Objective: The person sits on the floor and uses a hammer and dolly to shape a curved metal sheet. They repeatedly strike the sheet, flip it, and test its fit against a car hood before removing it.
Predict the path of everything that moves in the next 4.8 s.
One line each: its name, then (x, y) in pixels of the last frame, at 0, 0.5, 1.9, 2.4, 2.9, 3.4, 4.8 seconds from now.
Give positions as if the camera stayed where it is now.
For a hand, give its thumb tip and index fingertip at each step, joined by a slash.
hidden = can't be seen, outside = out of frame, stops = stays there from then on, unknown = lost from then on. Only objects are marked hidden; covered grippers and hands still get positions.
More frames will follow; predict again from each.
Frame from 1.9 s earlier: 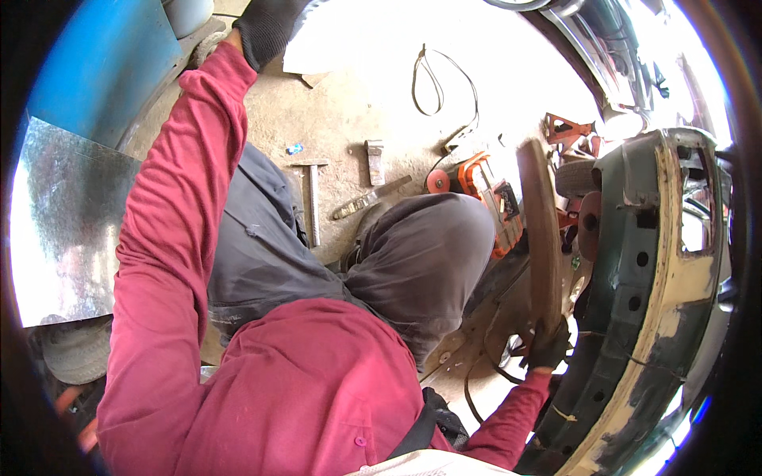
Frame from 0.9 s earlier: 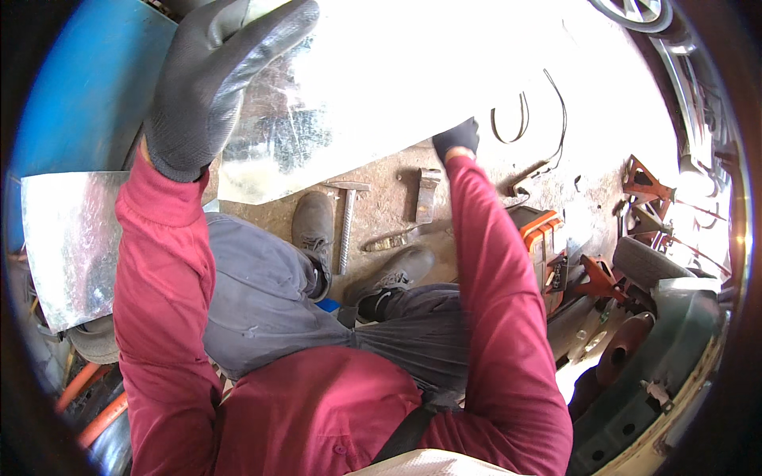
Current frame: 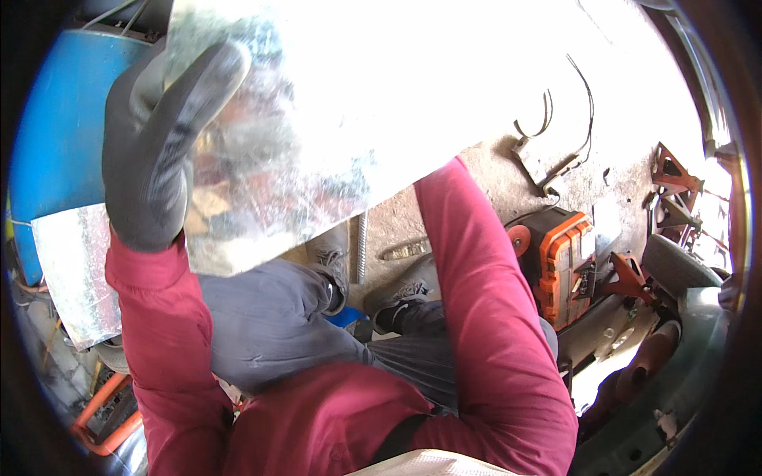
curved half-moon metal sheet: (345, 113) (391, 115) (383, 140) (383, 140) (385, 135) (400, 138) (438, 135)
left hand: (199, 99)/(212, 45) (270, 107)/(307, 69) (310, 213)/(308, 189) (300, 222)/(296, 199) (297, 213)/(295, 204) (318, 187)/(323, 190) (66, 196)/(120, 192)
right hand: (381, 106)/(404, 84) (446, 121)/(446, 116) (440, 209)/(436, 211) (562, 226)/(566, 213) (535, 234)/(542, 215) (559, 220)/(559, 208) outside

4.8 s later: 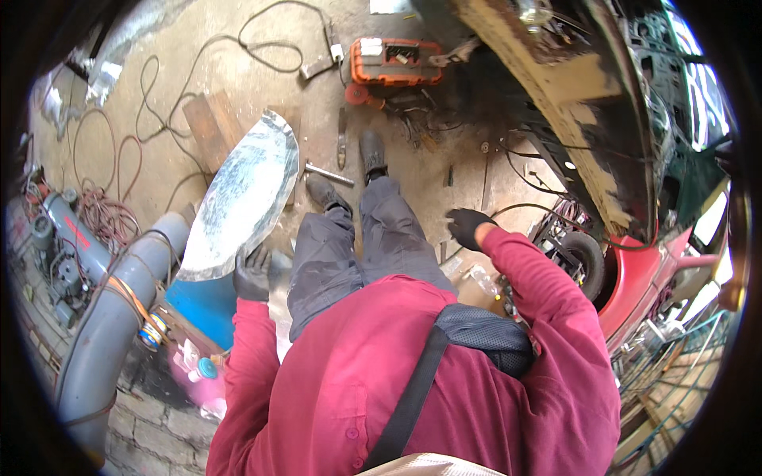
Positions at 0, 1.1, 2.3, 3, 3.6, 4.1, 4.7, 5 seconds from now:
curved half-moon metal sheet: (244, 196) (322, 172) (300, 178) hidden (689, 78) (616, 60) (576, 100) (573, 107)
dark-handled pointed scribe tool: (449, 176) (449, 175) (518, 203) (647, 227) (656, 186) (658, 195) stops
left hand: (237, 252)/(244, 244) (320, 225)/(320, 217) (302, 244)/(309, 232) (550, 376)/(591, 339) (690, 104)/(688, 100) (616, 60)/(608, 56) (562, 91)/(538, 82) (572, 73)/(567, 56)
right hand: (448, 226)/(448, 219) (445, 184)/(448, 180) (528, 224)/(521, 219) (642, 262)/(654, 257) (659, 198)/(667, 191) (657, 202)/(663, 195) (656, 204)/(660, 196) (656, 206)/(659, 200)

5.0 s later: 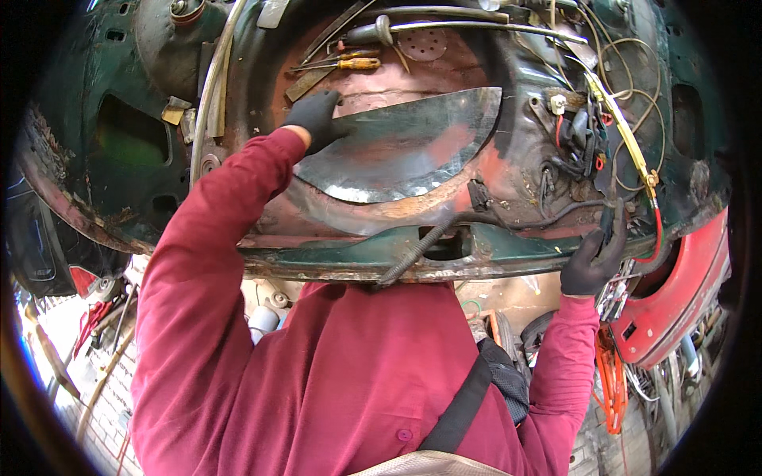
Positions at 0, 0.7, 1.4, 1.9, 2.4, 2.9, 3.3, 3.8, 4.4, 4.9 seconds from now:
curved half-moon metal sheet: (399, 145) (403, 149) (392, 163) (390, 162) (392, 160) (363, 91) (358, 89) (332, 78) (335, 78) (344, 78)
left hand: (349, 127)/(337, 104) (360, 125)/(349, 125) (364, 138)/(347, 131) (365, 141)/(348, 129) (365, 146)/(346, 133) (305, 79)/(287, 74) (299, 78)/(280, 76) (283, 70)/(262, 65) (286, 67)/(264, 63) (288, 66)/(273, 58)

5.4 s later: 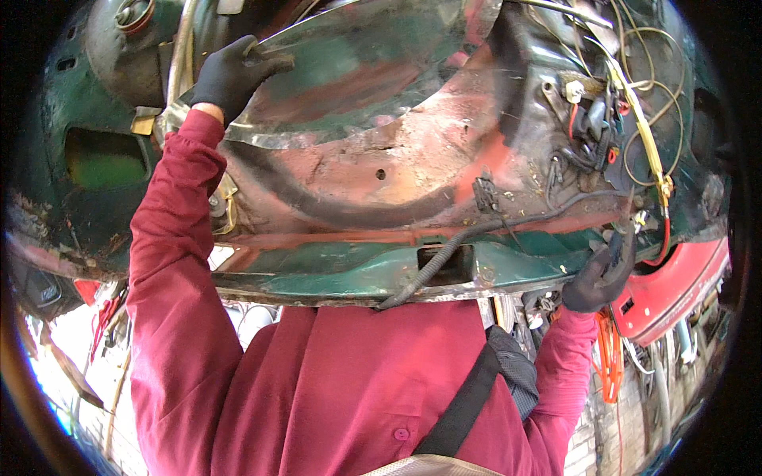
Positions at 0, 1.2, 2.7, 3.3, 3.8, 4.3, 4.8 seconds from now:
curved half-moon metal sheet: (351, 74) (395, 143) stops
dark-handled pointed scribe tool: (620, 232) (620, 231) (473, 148) (467, 120) (493, 126) (477, 122) (553, 148)
left hand: (285, 62)/(262, 59) (361, 129)/(337, 120) stops
right hand: (609, 248)/(631, 227) (610, 252)/(633, 228) (487, 162)/(487, 160) (477, 126)/(475, 126) (507, 131)/(508, 131) (500, 131)/(498, 132) (564, 177)/(568, 147)

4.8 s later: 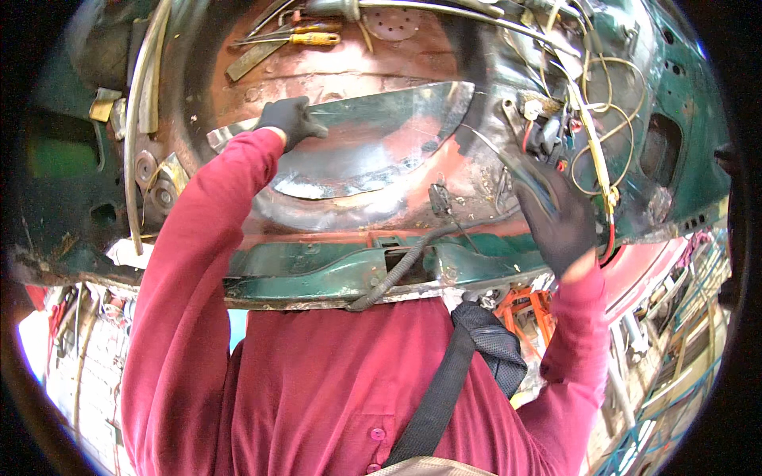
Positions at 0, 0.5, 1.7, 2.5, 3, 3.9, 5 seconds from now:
curved half-moon metal sheet: (357, 140) (315, 74) (301, 65) (333, 103) (340, 78) (343, 101) (335, 94)
dark-handled pointed scribe tool: (514, 164) (555, 227) (559, 225) stops
left hand: (323, 132)/(305, 115) (249, 62)/(225, 58) (238, 46)/(218, 35) (298, 85)/(274, 63) (296, 62)/(269, 45) (317, 75)/(298, 51) (295, 73)/(273, 56)
right hand: (522, 191)/(528, 164) (549, 243)/(562, 229) stops

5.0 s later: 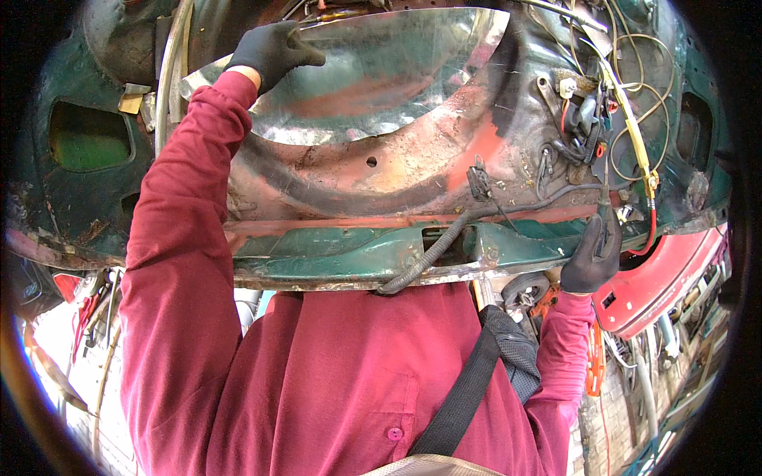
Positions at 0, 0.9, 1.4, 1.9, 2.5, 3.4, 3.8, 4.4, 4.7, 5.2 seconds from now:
curved half-moon metal sheet: (363, 77) (371, 121) (362, 107) (365, 103) (364, 106) (371, 106) (374, 110) (374, 107) (373, 111) (378, 105)
left hand: (321, 59)/(296, 45) (341, 101)/(318, 84) (323, 90)/(304, 77) (327, 90)/(303, 79) (325, 90)/(299, 82) (337, 94)/(309, 85) (338, 82)/(299, 82) stops

